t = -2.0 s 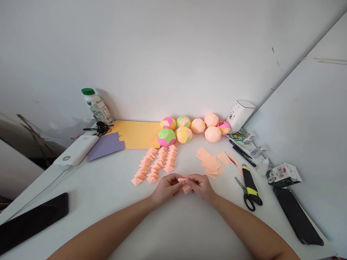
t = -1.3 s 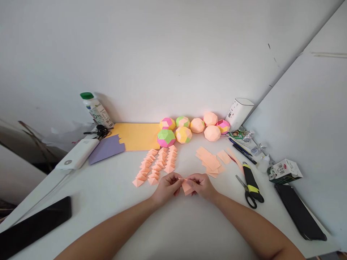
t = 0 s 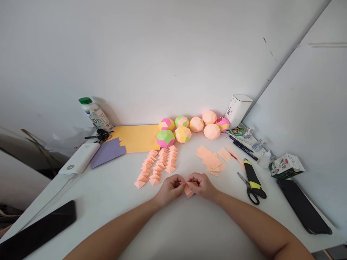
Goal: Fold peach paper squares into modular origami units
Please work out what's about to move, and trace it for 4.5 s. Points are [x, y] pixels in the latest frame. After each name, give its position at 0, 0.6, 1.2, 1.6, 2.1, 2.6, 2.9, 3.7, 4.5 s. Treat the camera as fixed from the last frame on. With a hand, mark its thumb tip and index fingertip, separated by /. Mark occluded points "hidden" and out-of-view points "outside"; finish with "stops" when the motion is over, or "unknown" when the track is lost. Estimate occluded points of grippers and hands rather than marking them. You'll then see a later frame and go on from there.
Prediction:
peach origami paper piece: [189, 189] [187, 186] [187, 181] [185, 181] [185, 180] [185, 181] [185, 180] [186, 183] [186, 184]
left hand: [188, 184]/[184, 186] [183, 177]/[180, 181] [183, 174]/[180, 173] [183, 178]/[181, 173] [183, 181]/[185, 173] [184, 181]/[186, 173] [185, 180]/[189, 178] [186, 181]/[188, 186] [186, 181]/[185, 189]
right hand: [189, 184]/[189, 186] [189, 180]/[191, 182] [190, 176]/[187, 177] [188, 181]/[186, 174] [188, 184]/[188, 178] [188, 181]/[190, 183] [189, 179]/[193, 179] [190, 178]/[191, 180] [192, 176]/[191, 177]

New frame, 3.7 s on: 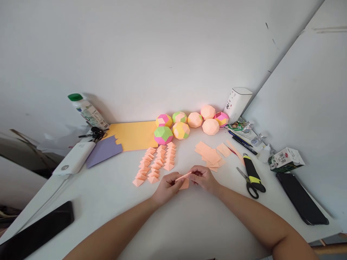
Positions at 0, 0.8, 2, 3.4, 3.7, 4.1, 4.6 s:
left hand: [185, 178]/[187, 183] [185, 178]/[184, 186] [184, 177]/[183, 182] [181, 175]/[176, 180] [180, 174]/[177, 180] [178, 171]/[176, 178] [186, 181]/[185, 179]
right hand: [189, 175]/[189, 177] [191, 173]/[190, 174] [187, 177]/[185, 180] [194, 169]/[198, 172] [189, 175]/[192, 178] [188, 176]/[191, 177] [186, 181]/[189, 181]

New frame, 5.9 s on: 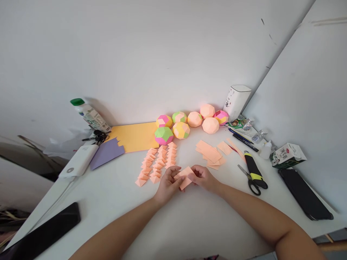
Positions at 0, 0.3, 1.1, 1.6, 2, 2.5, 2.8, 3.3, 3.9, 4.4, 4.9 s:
peach origami paper piece: [185, 177] [186, 178] [186, 176] [187, 175] [187, 176] [186, 176] [186, 176] [187, 179] [186, 182] stops
left hand: [184, 176]/[180, 170] [185, 179]/[184, 173] [185, 177]/[187, 171] [185, 177]/[190, 176] [185, 177]/[190, 179] [185, 177]/[189, 181] [185, 176]/[188, 181] [186, 177]/[186, 181] [185, 176]/[184, 185] stops
right hand: [189, 176]/[190, 177] [188, 178]/[195, 180] [190, 174]/[193, 177] [189, 174]/[191, 172] [190, 174]/[190, 174] [190, 172]/[191, 175] [193, 169]/[191, 174] [189, 174]/[189, 176] [189, 175]/[189, 178] [187, 179]/[187, 182] [189, 180]/[188, 182]

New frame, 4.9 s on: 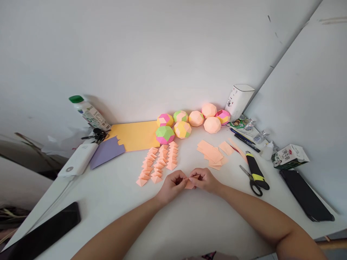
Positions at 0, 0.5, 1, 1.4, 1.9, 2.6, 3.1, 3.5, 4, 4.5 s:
peach origami paper piece: [189, 184] [187, 179] [187, 177] [187, 175] [188, 182] [188, 181] [188, 178] [188, 178] [190, 179] [190, 180]
left hand: [189, 180]/[185, 183] [184, 175]/[180, 179] [182, 173]/[180, 178] [179, 173]/[181, 175] [188, 178]/[185, 182] [184, 178]/[185, 175] [186, 180]/[189, 170] [187, 179]/[191, 175] [188, 178]/[192, 177] [188, 178]/[192, 178]
right hand: [190, 180]/[190, 182] [195, 169]/[196, 171] [194, 170]/[195, 174] [192, 172]/[196, 176] [189, 179]/[191, 180] [190, 179]/[194, 182] [190, 178]/[196, 182] [191, 177]/[194, 174] [191, 175]/[192, 175] [191, 175]/[191, 176]

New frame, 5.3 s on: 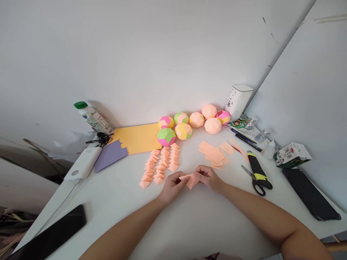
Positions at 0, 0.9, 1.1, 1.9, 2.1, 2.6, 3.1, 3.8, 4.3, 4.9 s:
left hand: [188, 177]/[188, 184] [188, 175]/[186, 181] [188, 175]/[183, 184] [189, 177]/[186, 183] [188, 175]/[185, 181] [189, 180]/[187, 181] [186, 175]/[185, 176] [189, 181]/[187, 183] [187, 177]/[184, 180] [183, 171]/[182, 175]
right hand: [194, 175]/[196, 178] [192, 177]/[191, 180] [192, 178]/[190, 180] [192, 179]/[191, 183] [192, 178]/[191, 182] [191, 180]/[191, 184] [193, 178]/[194, 182] [196, 182]/[197, 183] [194, 175]/[196, 176] [194, 173]/[196, 175]

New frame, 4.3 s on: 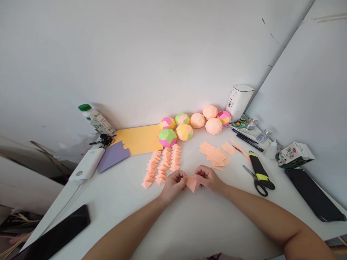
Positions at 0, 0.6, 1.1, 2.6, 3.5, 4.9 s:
left hand: [189, 177]/[186, 180] [185, 171]/[183, 175] [185, 172]/[181, 171] [190, 178]/[190, 173] stops
right hand: [195, 176]/[197, 176] [195, 173]/[198, 175] [194, 177]/[192, 172] [193, 177]/[191, 176] [193, 177]/[192, 177] [193, 178]/[189, 176]

